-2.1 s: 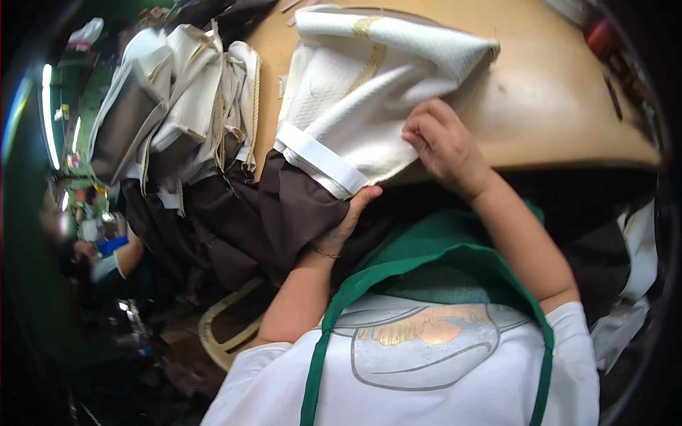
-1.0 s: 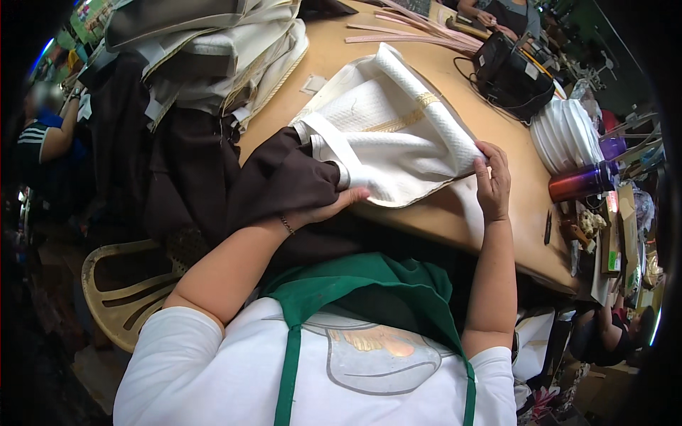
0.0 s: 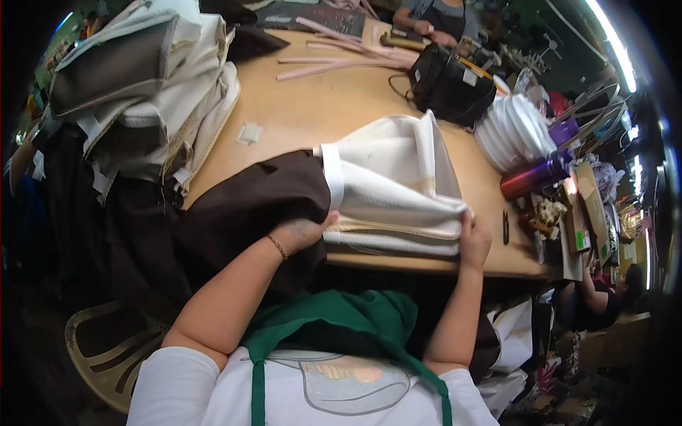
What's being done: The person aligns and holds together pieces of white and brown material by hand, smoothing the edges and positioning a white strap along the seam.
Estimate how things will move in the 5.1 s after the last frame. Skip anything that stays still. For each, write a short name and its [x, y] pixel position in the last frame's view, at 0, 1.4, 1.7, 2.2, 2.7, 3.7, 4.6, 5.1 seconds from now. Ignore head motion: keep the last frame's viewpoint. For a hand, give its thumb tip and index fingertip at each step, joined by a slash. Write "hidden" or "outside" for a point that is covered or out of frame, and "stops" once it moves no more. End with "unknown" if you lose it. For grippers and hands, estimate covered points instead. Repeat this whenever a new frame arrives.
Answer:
white quilted bag with brown lining: [354, 192] [329, 199] [337, 196] [334, 196] [335, 197] stops
left hand: [342, 212]/[315, 210] [316, 240]/[332, 227] [325, 241]/[339, 230] stops
right hand: [464, 209]/[468, 219] [405, 225]/[399, 213] [393, 188]/[391, 184] [345, 273]/[337, 255] [340, 272]/[340, 250] [325, 278]/[363, 249] [311, 290]/[340, 250] [380, 226]/[396, 214]

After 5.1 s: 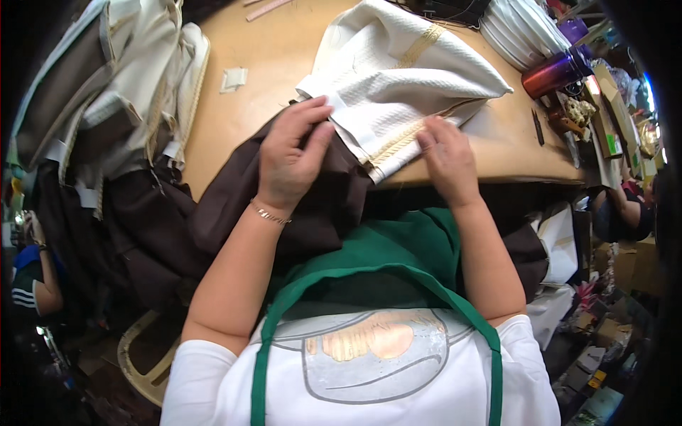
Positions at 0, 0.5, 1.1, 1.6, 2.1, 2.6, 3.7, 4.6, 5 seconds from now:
white quilted bag with brown lining: [360, 112] [357, 110] [355, 121] [348, 122] [349, 127] [357, 122] [359, 121] [355, 111] [351, 119]
left hand: [329, 128]/[329, 111] [354, 205]/[347, 224] [349, 185]/[341, 185] [352, 184]/[337, 173] [366, 191]/[345, 193] [374, 182]/[354, 163] [365, 163]/[372, 165] [374, 164]/[367, 155] [358, 173]/[355, 166]
right hand: [414, 139]/[427, 124] [350, 210]/[364, 208] [353, 244]/[356, 233] [374, 199]/[373, 173] [367, 209]/[380, 168] [390, 193]/[396, 157] [394, 180]/[410, 149] [388, 180]/[406, 147] [385, 179]/[402, 145]

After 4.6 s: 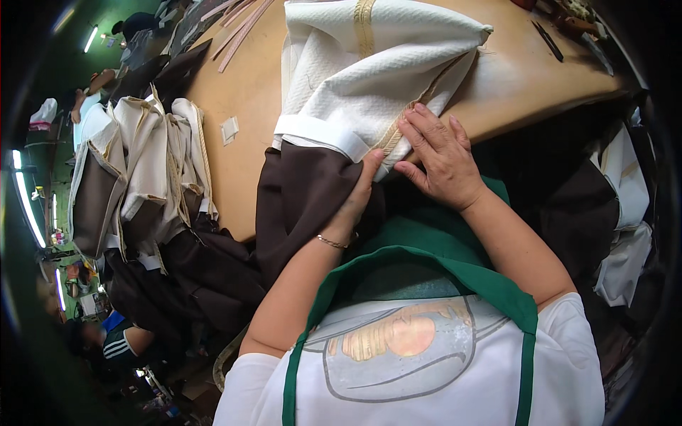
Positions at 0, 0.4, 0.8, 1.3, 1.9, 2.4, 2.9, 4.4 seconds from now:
white quilted bag with brown lining: [337, 112] [334, 122] [333, 121] [335, 120] [335, 122] [341, 122] [341, 120] [316, 146]
left hand: [376, 155]/[374, 146] [360, 172]/[364, 162] [355, 177]/[355, 165] [354, 170]/[368, 162] [367, 168]/[364, 163] [370, 184]/[347, 168] [361, 183]/[346, 174] [369, 229]/[347, 192]
right hand: [398, 166]/[403, 124] [395, 165]/[398, 124] [395, 165]/[398, 122] [395, 170]/[398, 128] [415, 125]/[423, 104] [380, 193]/[370, 170] [440, 113]/[444, 98] [288, 40]/[294, 27]

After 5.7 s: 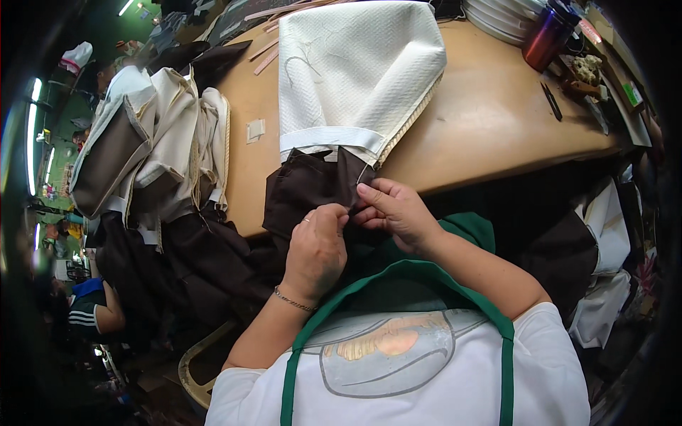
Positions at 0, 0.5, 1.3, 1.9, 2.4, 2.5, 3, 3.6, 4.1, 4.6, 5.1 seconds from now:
white quilted bag with brown lining: [339, 119] [345, 121] [343, 127] [353, 128] [354, 125] [354, 127] [359, 123] [361, 148] [296, 111] [378, 113] [369, 118]
left hand: [343, 221]/[342, 210] [344, 207]/[331, 177] [283, 202]/[276, 193] [375, 211]/[369, 201] [374, 203]/[372, 192] [369, 206]/[366, 195] [374, 187]/[378, 174] [394, 229]/[371, 175] [314, 174]/[259, 110] [369, 164]/[343, 130] [365, 160]/[330, 126]
right hand: [360, 186]/[358, 196] [360, 206]/[362, 210] [377, 218]/[382, 212] [402, 217]/[395, 208] [391, 216]/[391, 210] [398, 211]/[395, 198] [406, 205]/[408, 203] [356, 261]/[346, 247] [439, 95]/[436, 91] [521, 137]/[529, 128] [382, 151]/[381, 145]

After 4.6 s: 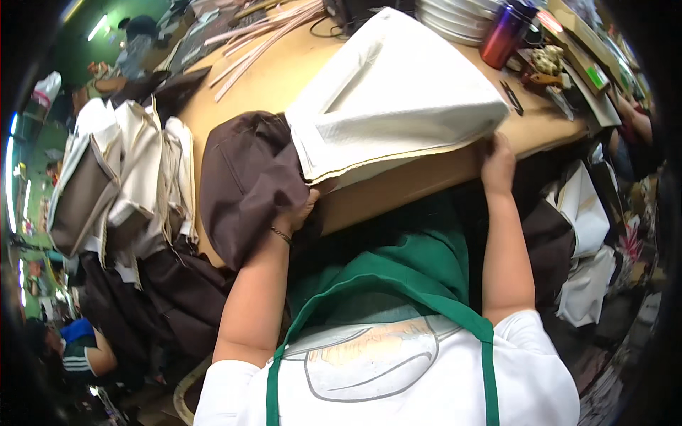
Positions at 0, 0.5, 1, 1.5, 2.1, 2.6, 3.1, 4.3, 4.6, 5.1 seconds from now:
white quilted bag with brown lining: [336, 133] [325, 140] [318, 143] [327, 153] [338, 149] stops
left hand: [329, 185]/[302, 154] [326, 181]/[290, 151] [332, 190]/[302, 149] [337, 194]/[299, 159] [313, 188]/[299, 171] [333, 194]/[312, 164] [332, 197]/[306, 166] [319, 196]/[303, 169] [341, 203]/[316, 160] [349, 212]/[312, 161]
right hand: [480, 138]/[488, 128] [340, 172]/[339, 166] [336, 178]/[338, 172] [340, 189]/[343, 184] [340, 192]/[348, 187] [337, 191]/[350, 186] [343, 177]/[352, 173] [338, 183]/[342, 179] stops

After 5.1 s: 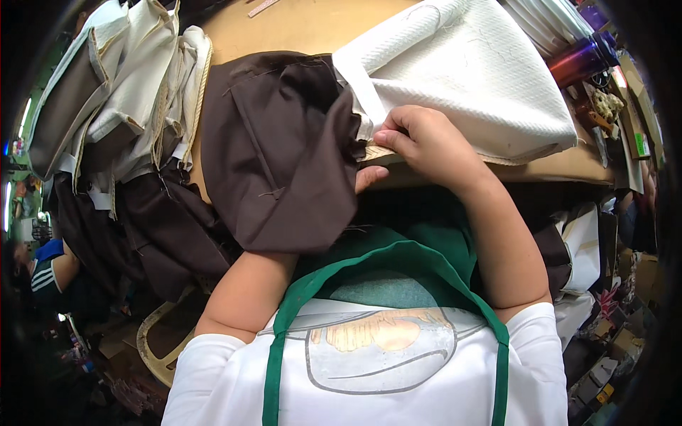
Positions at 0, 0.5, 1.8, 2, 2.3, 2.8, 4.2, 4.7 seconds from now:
white quilted bag with brown lining: [389, 96] [389, 107] [392, 124] [392, 123] [383, 122] [383, 121] [387, 130] [390, 132]
left hand: [384, 176]/[357, 103] [385, 162]/[362, 104] [391, 181]/[373, 135] [390, 176]/[376, 138] [364, 169]/[351, 137] [387, 180]/[370, 125] [392, 200]/[361, 142] [369, 204]/[355, 142]
right hand: [380, 137]/[389, 137] [407, 161]/[409, 158] [413, 180]/[414, 175] [414, 180]/[417, 177] [418, 181]/[421, 180] [406, 184]/[406, 178] [416, 193]/[423, 191] [421, 197]/[425, 182]

